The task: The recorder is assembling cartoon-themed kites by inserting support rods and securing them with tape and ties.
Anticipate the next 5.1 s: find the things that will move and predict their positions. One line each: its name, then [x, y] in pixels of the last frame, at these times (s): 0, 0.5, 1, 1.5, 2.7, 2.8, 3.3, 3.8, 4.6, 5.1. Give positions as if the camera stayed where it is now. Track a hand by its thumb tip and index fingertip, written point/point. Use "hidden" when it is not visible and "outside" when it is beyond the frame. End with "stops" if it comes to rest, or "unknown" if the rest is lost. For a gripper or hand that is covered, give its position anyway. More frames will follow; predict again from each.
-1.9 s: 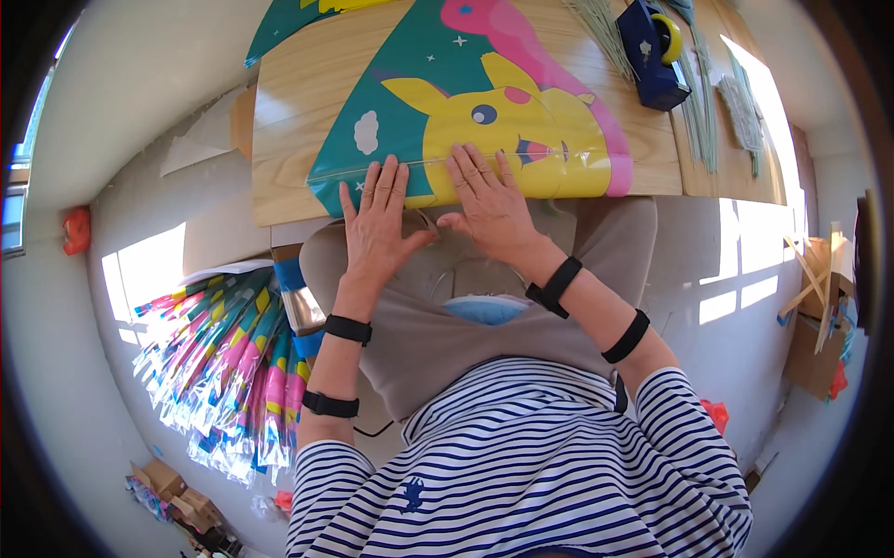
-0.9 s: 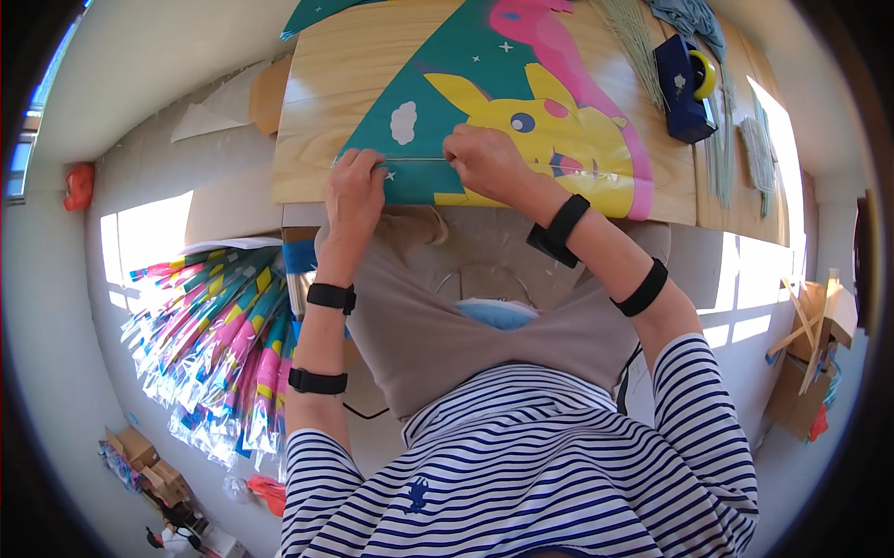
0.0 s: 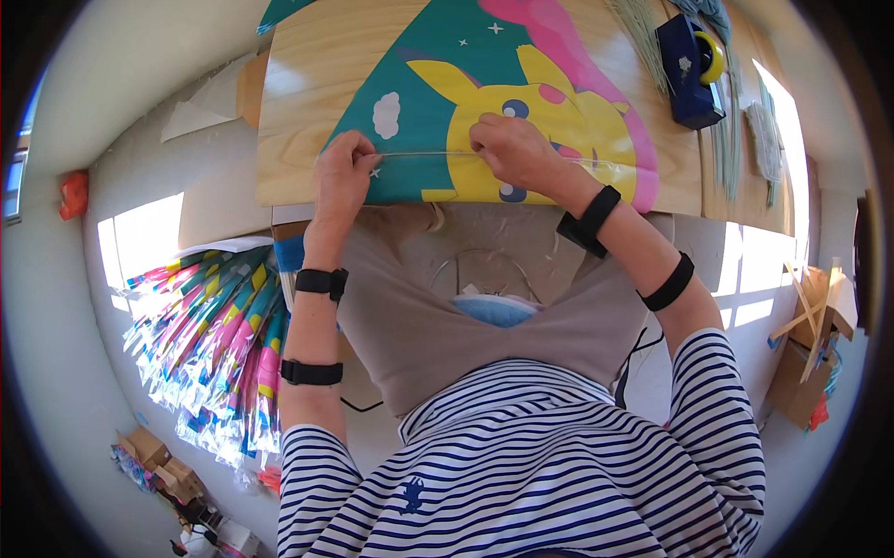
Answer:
teal and pink Pikachu kite sheet: [503, 112] [503, 112] [503, 112] [483, 104] [506, 108] [501, 106] [504, 108] [512, 107] [508, 96] [479, 91]
thin pale support rod: [472, 152] [497, 154] [476, 149] [455, 155] [473, 156] [458, 152] [478, 153] [498, 152] [451, 150] [422, 152]
left hand: [373, 157]/[367, 153] [367, 160]/[360, 157] [381, 190]/[371, 167] [346, 203]/[334, 198] [333, 196]/[323, 160] [330, 195]/[320, 160] [328, 196]/[319, 162] [325, 194]/[317, 160] [359, 190]/[350, 193] [361, 190]/[355, 192]
right hand: [486, 147]/[482, 146] [597, 157]/[593, 155] [538, 150]/[536, 139] [375, 166]/[366, 161] [483, 195]/[482, 132] [459, 199]/[460, 132] [401, 234]/[391, 172] [501, 223]/[521, 159] [457, 144]/[453, 115] [355, 138]/[347, 132]

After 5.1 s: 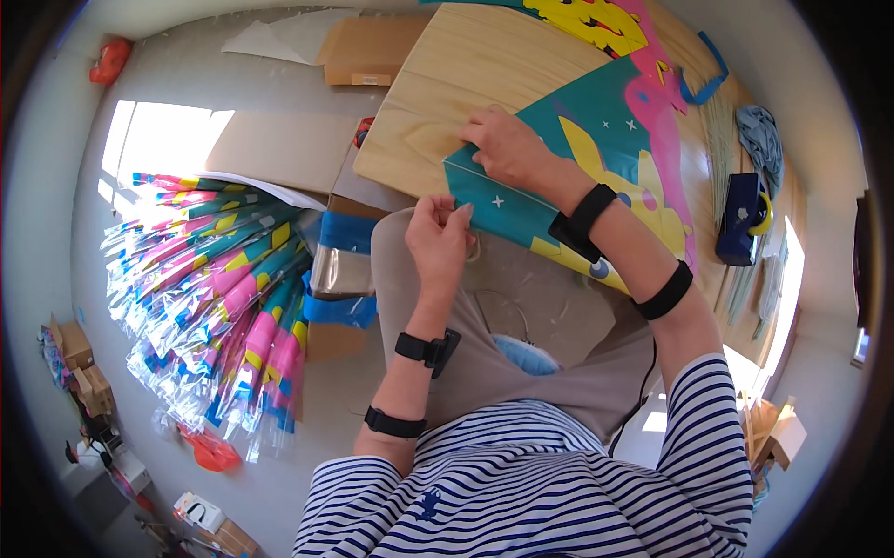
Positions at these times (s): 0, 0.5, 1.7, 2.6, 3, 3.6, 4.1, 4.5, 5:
teal and pink Pikachu kite sheet: [601, 170] [597, 161] [595, 169] [602, 174] [620, 207] [675, 262] [710, 266] [798, 326] [676, 297]
thin pale support rod: [538, 199] [530, 196] [550, 216] [553, 220] [608, 244] [658, 276] [780, 310] [851, 335] hidden
left hand: [468, 207]/[457, 205] [476, 213]/[463, 214] [458, 180]/[449, 171] [460, 187]/[460, 186] [466, 182]/[465, 186] [591, 218]/[583, 219] [633, 222]/[645, 175] [764, 252]/[780, 255] [698, 179]/[702, 172]
right hand: [478, 155]/[473, 145] [473, 149]/[471, 144] [485, 184]/[488, 170] [465, 173]/[475, 170] [497, 173]/[500, 148] [577, 279]/[585, 264] [757, 358]/[773, 378] [843, 333]/[849, 339] [772, 224]/[790, 209]

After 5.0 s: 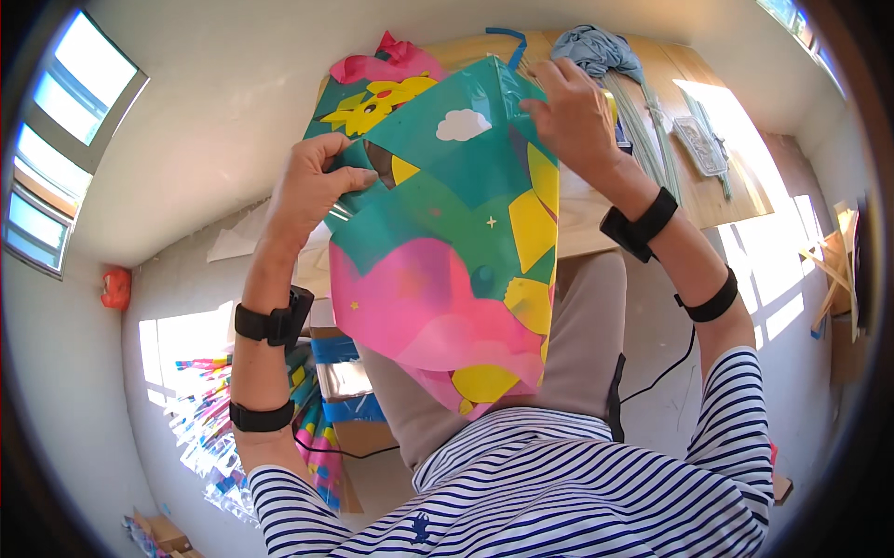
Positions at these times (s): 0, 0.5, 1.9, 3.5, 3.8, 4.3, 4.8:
teal and pink Pikachu kite sheet: [454, 237] [456, 267] [452, 248] [483, 250] stops
left hand: [367, 175]/[362, 171] [398, 213]/[392, 209] [385, 210]/[376, 204] [457, 259]/[452, 212] stops
right hand: [529, 112]/[528, 84] [458, 232]/[434, 207] [497, 183]/[491, 177] [623, 136]/[627, 142] [631, 144]/[631, 149] [636, 168]/[631, 173] [629, 163]/[624, 164]

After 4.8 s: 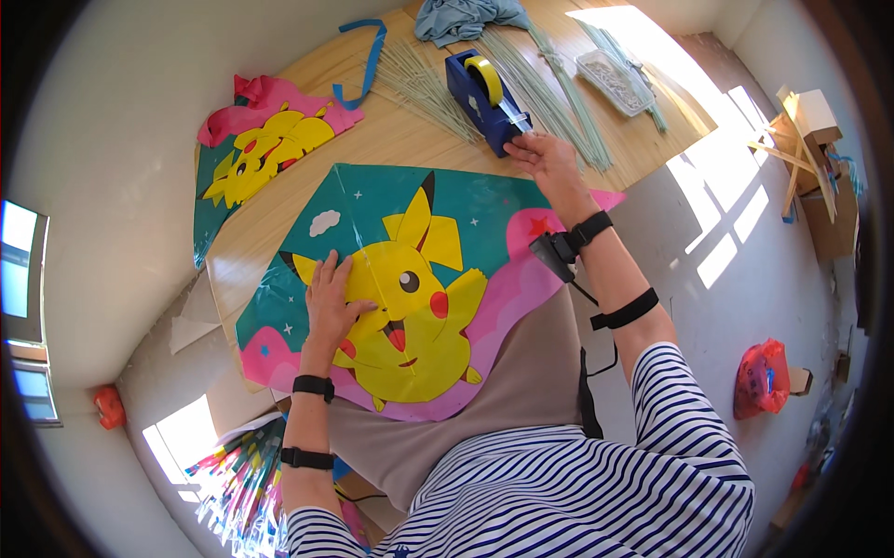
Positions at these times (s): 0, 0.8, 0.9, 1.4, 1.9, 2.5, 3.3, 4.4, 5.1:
teal and pink Pikachu kite sheet: [395, 287] [386, 297] [387, 294] [390, 291] [387, 285] [377, 285] [384, 289] [383, 291] [376, 300]
piece of clear tape: [522, 127] [513, 119] [495, 165] [478, 221] [461, 181] [318, 117] [319, 118] [317, 121] [312, 147]
left hand: [370, 306]/[347, 260] [324, 239]/[313, 215] [317, 215]/[306, 199] [317, 199]/[310, 196] [331, 159]/[330, 154] [327, 153]/[328, 135] [331, 149]/[327, 134] [324, 136]/[329, 141] [318, 164]/[321, 168]
right hand: [528, 134]/[523, 136] [518, 127]/[519, 132] [493, 142]/[493, 148] [477, 199]/[479, 203] [452, 166]/[455, 171] [342, 88]/[334, 94] [337, 89]/[330, 90] [332, 92]/[336, 89] [319, 97]/[325, 85]

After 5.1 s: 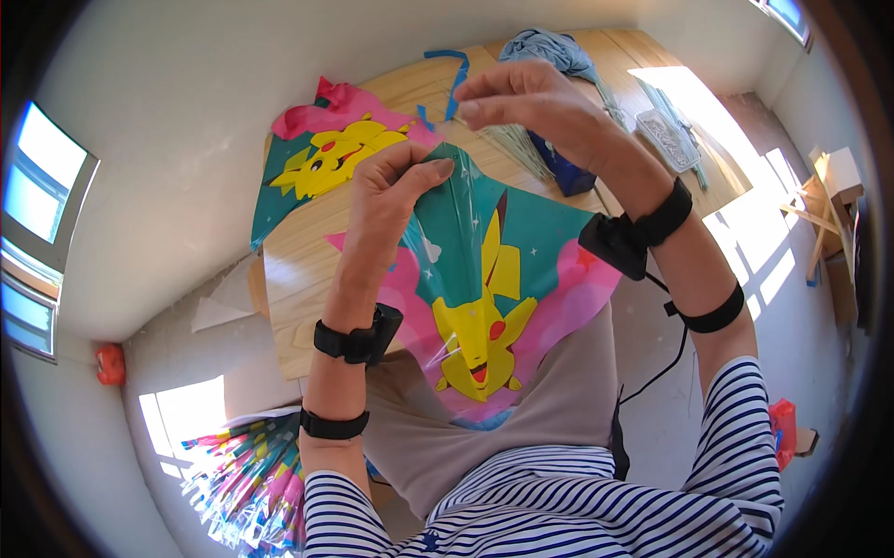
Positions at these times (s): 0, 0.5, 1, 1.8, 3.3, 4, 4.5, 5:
teal and pink Pikachu kite sheet: [475, 293] [480, 297] [479, 296] [480, 296] [482, 301] [416, 285] [412, 264] [411, 256]
piece of clear tape: [444, 149] [456, 163] [452, 163] [448, 169] [440, 165] [430, 80] [430, 106] hidden
left hand: [447, 164]/[448, 169] [451, 174]/[453, 171] [441, 164]/[440, 161] [441, 168]/[440, 160] [423, 170]/[419, 166] [514, 286]/[538, 224] [493, 238]/[476, 211] [471, 262]/[492, 221]
right hand: [463, 108]/[459, 100] [464, 165]/[460, 158] [461, 173]/[465, 169] [453, 178]/[461, 173] [456, 167]/[462, 157] [425, 99]/[439, 82] [415, 129]/[419, 105] [408, 126]/[415, 99]

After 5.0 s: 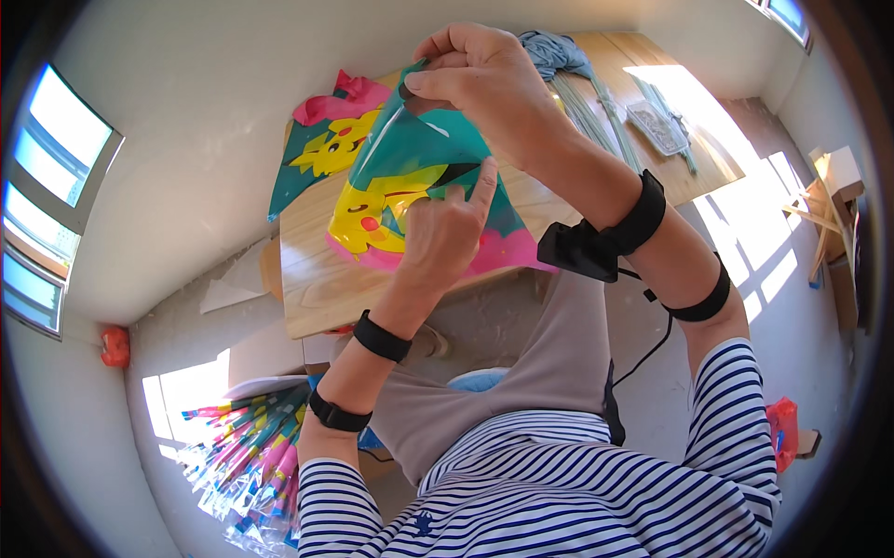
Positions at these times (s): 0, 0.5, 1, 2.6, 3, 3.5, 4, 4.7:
teal and pink Pikachu kite sheet: [412, 188] [415, 166] [384, 201] [381, 215] [384, 248] [373, 259] [380, 248] [393, 249]
thin pale support rod: hidden hidden [371, 134] [384, 184] [379, 243] [371, 255] [363, 248] [363, 204]
left hand: [463, 209]/[481, 173] [418, 171]/[396, 166] [300, 159]/[300, 145] [236, 197]/[236, 187] [191, 250]/[190, 240] [197, 260]/[193, 254] [325, 242]/[327, 233] [421, 293]/[406, 254]
right hand: [413, 79]/[418, 65] [427, 81]/[437, 43] [437, 161]/[444, 101] [493, 203]/[497, 193] [524, 197]/[522, 195] [521, 207]/[528, 205] [518, 193]/[523, 192] [526, 160]/[527, 161]

